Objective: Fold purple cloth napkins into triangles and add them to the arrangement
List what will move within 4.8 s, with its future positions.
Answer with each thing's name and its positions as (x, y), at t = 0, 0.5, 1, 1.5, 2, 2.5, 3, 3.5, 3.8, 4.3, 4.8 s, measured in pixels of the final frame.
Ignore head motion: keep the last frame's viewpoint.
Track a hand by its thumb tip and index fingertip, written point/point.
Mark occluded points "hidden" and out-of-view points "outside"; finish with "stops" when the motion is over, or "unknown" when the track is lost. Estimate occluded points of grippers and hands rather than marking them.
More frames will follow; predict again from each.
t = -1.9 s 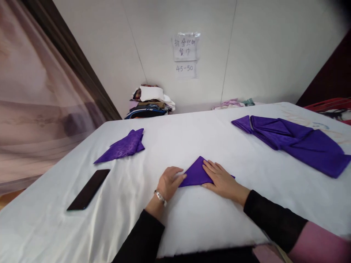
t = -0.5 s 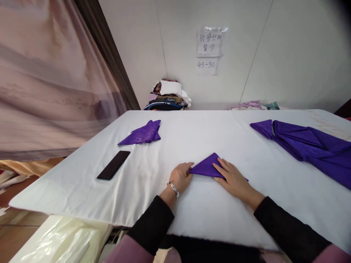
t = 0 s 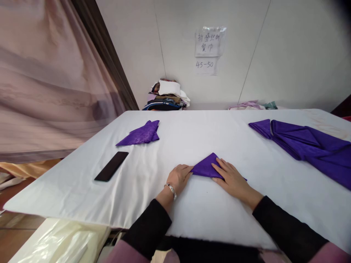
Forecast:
purple napkin folded into a triangle: (208, 167) (208, 167) (208, 167) (208, 166) (208, 166) (207, 166) (210, 166) (218, 164) (211, 170) (211, 176) (210, 184)
left hand: (191, 172)/(195, 168) (189, 171)/(193, 169) (191, 170)/(194, 168) (193, 171)/(195, 167) (188, 169)/(194, 166) (182, 169)/(188, 167) (206, 165)/(201, 162) (205, 161)/(206, 161) (193, 165)/(199, 166) (185, 168)/(190, 162) (188, 182)/(191, 182)
right hand: (214, 179)/(212, 164) (214, 180)/(212, 164) (214, 180)/(211, 164) (214, 179)/(211, 164) (214, 179)/(211, 166) (214, 179)/(211, 166) (214, 180)/(211, 166) (222, 161)/(221, 148) (227, 172)/(217, 172) (225, 187)/(216, 180) (214, 184)/(211, 174)

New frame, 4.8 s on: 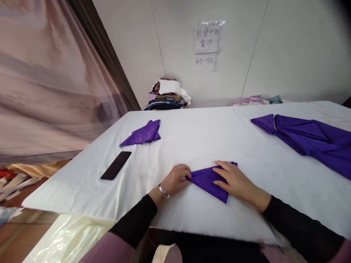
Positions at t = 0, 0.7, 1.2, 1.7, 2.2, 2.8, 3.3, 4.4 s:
purple napkin folded into a triangle: (211, 181) (212, 181) (213, 180) (216, 178) (217, 176) (214, 172) (251, 151) (221, 154)
left hand: (189, 180)/(192, 179) (191, 175)/(191, 178) (192, 174)/(189, 177) (198, 173)/(201, 167) (217, 196)/(219, 175) (208, 176)/(210, 173) (215, 159)/(215, 158) (222, 147)/(222, 149)
right hand: (215, 181)/(211, 171) (219, 174)/(217, 177) (220, 172)/(217, 167) (225, 167)/(222, 158) (237, 161)/(235, 152) (221, 180)/(215, 169) (260, 151)/(259, 149) (245, 149)/(242, 142)

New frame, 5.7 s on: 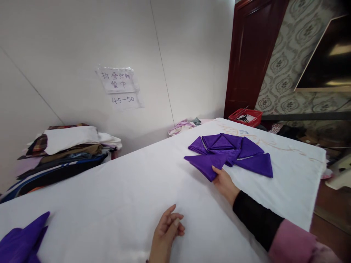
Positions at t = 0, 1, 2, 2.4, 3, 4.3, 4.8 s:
purple patterned cloth napkin: (23, 240) (23, 240) (23, 240) (23, 240) (23, 240) (23, 240) (19, 253)
left hand: (177, 218)/(175, 206) (180, 218)/(181, 212) (183, 221)/(183, 214) (184, 221)/(184, 214) (182, 220)/(183, 217) unknown
right hand: (211, 167)/(212, 162) (210, 166)/(210, 163) (195, 169)/(196, 159) (199, 173)/(199, 162) (180, 210)/(174, 192) (165, 250)/(162, 235) (166, 250)/(160, 235)

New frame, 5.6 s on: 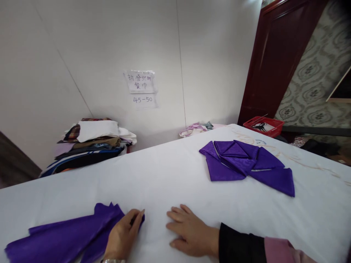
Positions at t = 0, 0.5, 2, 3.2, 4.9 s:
purple patterned cloth napkin: (85, 234) (83, 240) (133, 220) (131, 221) outside
purple napkin in a narrow fold: (52, 226) (50, 228) (36, 255) stops
left hand: (144, 213)/(142, 219) (93, 230)/(78, 227) (140, 224)/(143, 209) (130, 210)/(126, 207) outside
right hand: (172, 248)/(166, 232) (173, 248)/(167, 234) (181, 248)/(171, 234) (171, 249)/(164, 224) (198, 233)/(197, 238)

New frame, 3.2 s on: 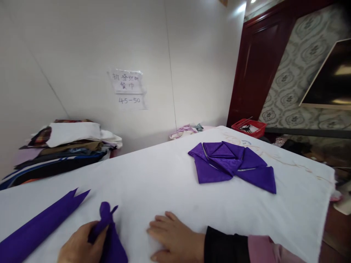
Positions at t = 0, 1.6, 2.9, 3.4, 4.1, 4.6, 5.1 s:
purple patterned cloth napkin: (109, 237) outside outside outside outside outside outside
left hand: (107, 225)/(103, 222) outside outside unknown
right hand: outside/(146, 237) (182, 244)/(181, 249) (178, 217)/(179, 219) (180, 219)/(182, 226) (183, 218)/(180, 207) (188, 215)/(184, 208) (186, 216)/(184, 208)

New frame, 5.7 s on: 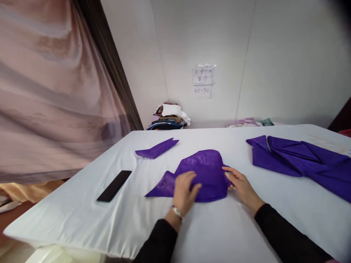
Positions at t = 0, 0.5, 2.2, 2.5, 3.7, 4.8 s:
purple patterned cloth napkin: (199, 175) (195, 178) (214, 194) (203, 189) (198, 171) (197, 189)
left hand: (198, 186)/(195, 175) (219, 203)/(217, 194) (133, 161)/(134, 166) (138, 149)/(138, 153) (155, 194)/(155, 193) (157, 156)/(157, 157)
right hand: (225, 174)/(221, 170) (213, 192)/(207, 186) (301, 168)/(298, 162) (275, 147)/(273, 146) (243, 186)/(234, 188) (266, 207)/(251, 198)

